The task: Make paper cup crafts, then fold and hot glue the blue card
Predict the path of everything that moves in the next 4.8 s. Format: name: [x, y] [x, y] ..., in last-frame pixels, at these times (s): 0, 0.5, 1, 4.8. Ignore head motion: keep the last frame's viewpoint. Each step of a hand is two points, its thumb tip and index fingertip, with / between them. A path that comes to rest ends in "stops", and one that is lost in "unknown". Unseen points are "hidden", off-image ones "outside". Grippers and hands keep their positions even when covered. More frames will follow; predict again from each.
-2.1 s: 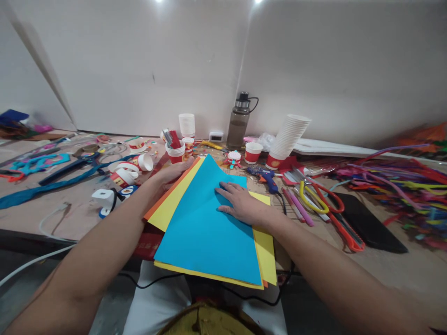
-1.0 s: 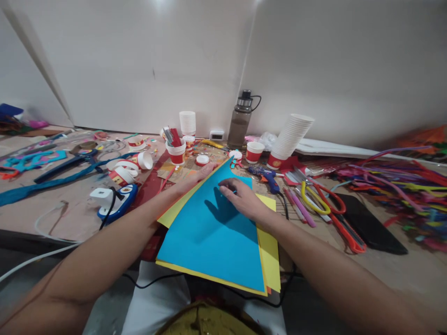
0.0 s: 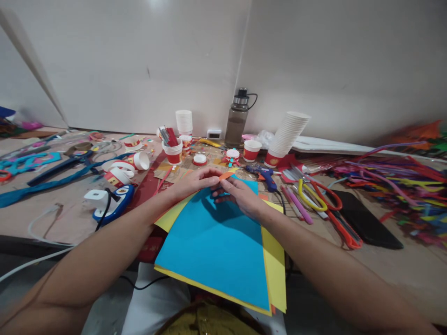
orange card sheet: [196, 192] [174, 200] [169, 195] [215, 146]
blue card sheet: [217, 244] [218, 243] [222, 224] [222, 224]
stack of mostly yellow card sheets: [223, 246] [223, 246] [223, 242] [227, 229]
left hand: [220, 179]/[225, 175] [217, 173]/[213, 180] [205, 166]/[202, 173] [162, 137]/[181, 145]
right hand: [220, 180]/[215, 183] [220, 178]/[215, 184] [216, 185]/[214, 184] [250, 165]/[250, 159]

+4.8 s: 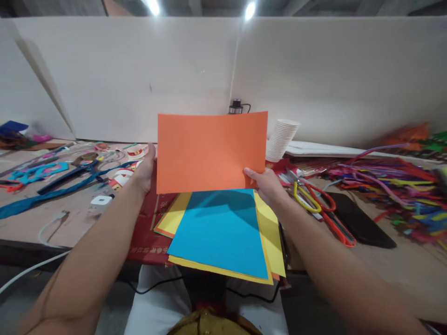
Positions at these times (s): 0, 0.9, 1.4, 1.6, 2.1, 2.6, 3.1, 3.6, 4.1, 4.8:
orange card sheet: [211, 153] [210, 157] [211, 154] [212, 154] [209, 156] [211, 153] [210, 155] [214, 154] [191, 121] [204, 131]
left hand: [162, 146]/[179, 152] [180, 163]/[179, 156] [166, 154]/[171, 151] [168, 157]/[173, 153] [181, 163]/[179, 153] [180, 162]/[179, 152] [183, 164]/[180, 154] [184, 165]/[182, 155] [165, 151]/[160, 143] [173, 155]/[167, 146]
right hand: [243, 169]/[244, 164] [246, 167]/[246, 165] [254, 162]/[254, 161] [255, 162]/[255, 161] [257, 161]/[253, 160] [252, 165]/[251, 161] [253, 165]/[251, 160] [263, 157]/[260, 153] [247, 170]/[229, 164] [209, 242]/[202, 209]

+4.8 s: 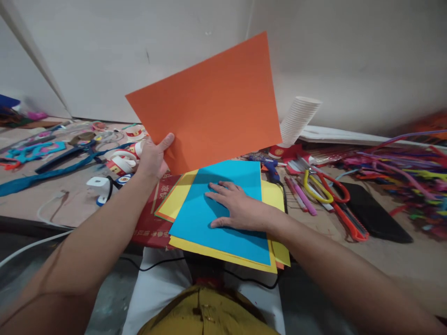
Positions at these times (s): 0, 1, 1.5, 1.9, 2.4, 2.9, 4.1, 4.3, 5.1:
orange card sheet: [210, 107] [211, 111] [192, 101] [195, 102] [196, 105] stops
left hand: [175, 135]/[167, 124] [171, 133]/[166, 125] [161, 129]/[156, 123] [161, 128]/[158, 123] stops
right hand: [212, 229]/[205, 194] [206, 211]/[201, 190] [176, 212]/[158, 208] [177, 212]/[158, 205] stops

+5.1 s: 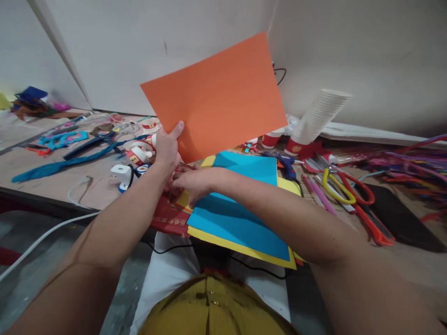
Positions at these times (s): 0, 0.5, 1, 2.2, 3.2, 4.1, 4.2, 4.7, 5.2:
orange card sheet: [217, 100] [217, 100] [215, 100] [214, 97] [214, 99] [214, 98] [212, 97] [215, 98] [226, 114]
blue card sheet: [242, 205] [242, 205] [242, 205] [241, 203] [243, 204] [250, 205] [249, 204] [247, 200] [240, 192]
stack of mostly yellow card sheets: [244, 210] [244, 210] [244, 211] [243, 209] [246, 209] [250, 209] [247, 209] [246, 205] [244, 198]
right hand: [193, 206]/[175, 197] [193, 205]/[175, 197] [193, 206]/[175, 198] [190, 199]/[181, 191] [189, 196]/[184, 192] [192, 178]/[196, 183] [185, 180]/[193, 183] [223, 253]/[218, 199] [209, 233]/[211, 207]

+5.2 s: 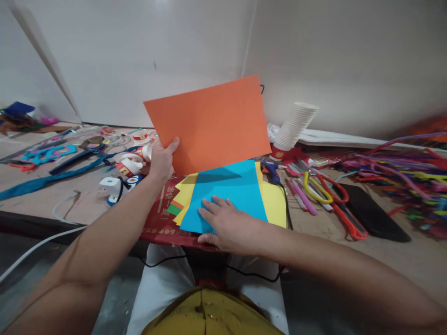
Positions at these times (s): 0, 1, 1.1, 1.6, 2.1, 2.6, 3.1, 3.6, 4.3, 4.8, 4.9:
orange card sheet: [211, 126] [196, 144] [196, 144] [222, 147] [202, 141] [195, 134] [194, 134] [194, 140] [188, 130] [190, 134] [190, 134]
blue card sheet: [227, 197] [227, 208] [227, 208] [227, 208] [227, 208] [224, 205] [227, 186] [227, 190] [227, 186] [227, 194] [228, 194]
stack of mostly yellow card sheets: [230, 203] [234, 212] [234, 212] [234, 212] [234, 212] [234, 212] [230, 221] [230, 222] [229, 217] stops
left hand: [178, 137]/[174, 131] [178, 139]/[180, 134] [181, 140]/[182, 134] [149, 130]/[187, 142] [182, 145]/[185, 136] [177, 139]/[178, 130] [175, 137]/[176, 129] [175, 137]/[176, 130] [172, 134]/[172, 125] stops
right hand: [198, 240]/[201, 214] [213, 190]/[213, 181] [222, 172]/[216, 167] [250, 154]/[245, 146] [247, 156]/[239, 155] [223, 254]/[220, 218] [232, 214]/[245, 230] [232, 219]/[245, 229] [234, 222]/[206, 209] [216, 246]/[222, 233] [218, 236]/[222, 233]

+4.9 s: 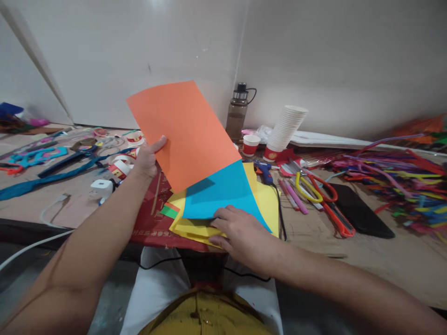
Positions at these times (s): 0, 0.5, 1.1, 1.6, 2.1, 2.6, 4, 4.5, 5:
orange card sheet: [184, 136] [194, 147] [205, 152] [177, 109] [184, 119] [182, 118] [175, 108] [176, 112] [177, 111]
blue card sheet: [221, 195] [216, 198] [221, 214] [217, 212] [210, 225] [208, 223] [205, 221] [206, 220] hidden
left hand: [167, 138]/[166, 129] [173, 144]/[174, 134] [185, 152]/[191, 146] [164, 140]/[168, 125] [166, 138]/[172, 130] [164, 135]/[170, 128] [160, 131]/[163, 122] stops
right hand: [211, 237]/[216, 234] [224, 239]/[216, 237] [244, 181]/[240, 176] [229, 196]/[241, 176] [224, 202]/[230, 182] [230, 198]/[249, 175] [215, 188]/[225, 175] [213, 183]/[223, 172] unknown

